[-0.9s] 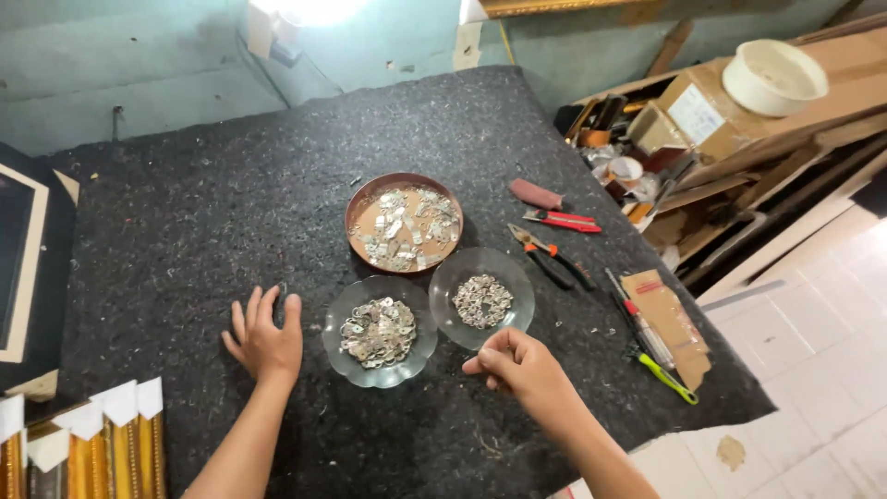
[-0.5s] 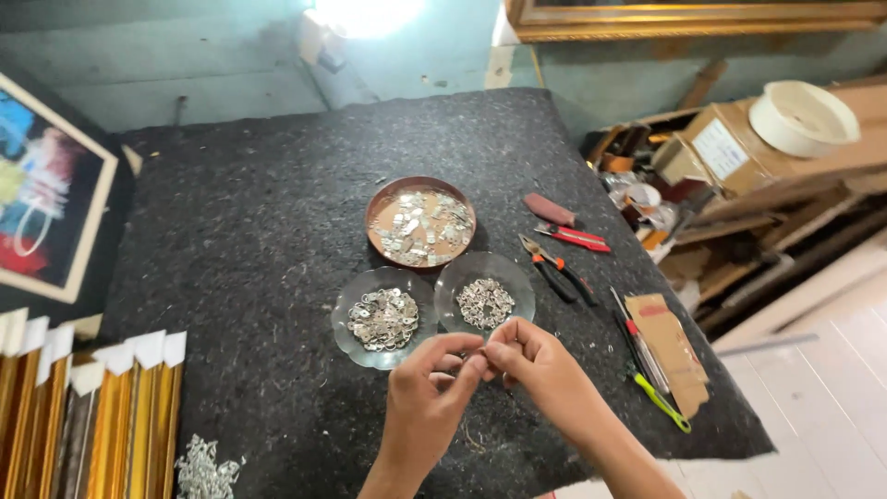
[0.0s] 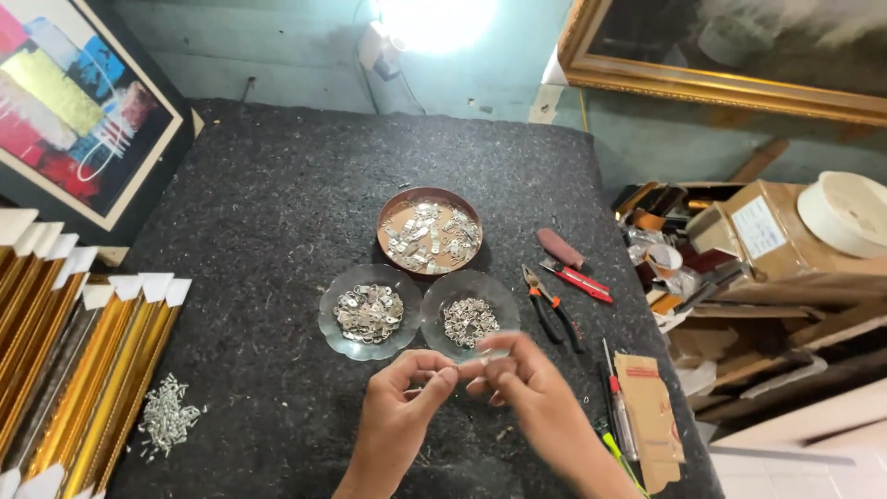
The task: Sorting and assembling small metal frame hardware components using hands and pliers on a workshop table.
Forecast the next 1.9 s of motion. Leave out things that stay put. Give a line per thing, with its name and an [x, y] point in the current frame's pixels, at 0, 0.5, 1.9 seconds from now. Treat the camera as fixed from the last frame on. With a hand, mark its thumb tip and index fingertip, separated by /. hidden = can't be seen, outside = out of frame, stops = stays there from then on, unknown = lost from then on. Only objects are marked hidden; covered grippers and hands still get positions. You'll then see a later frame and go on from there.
small metal hardware piece: [455, 367] [473, 354] [468, 356]
left hand: [451, 372]/[454, 378] [470, 355]/[478, 361] [466, 358]/[468, 369]
right hand: [491, 366]/[478, 351] [500, 341]/[488, 340] [547, 334]/[550, 332]

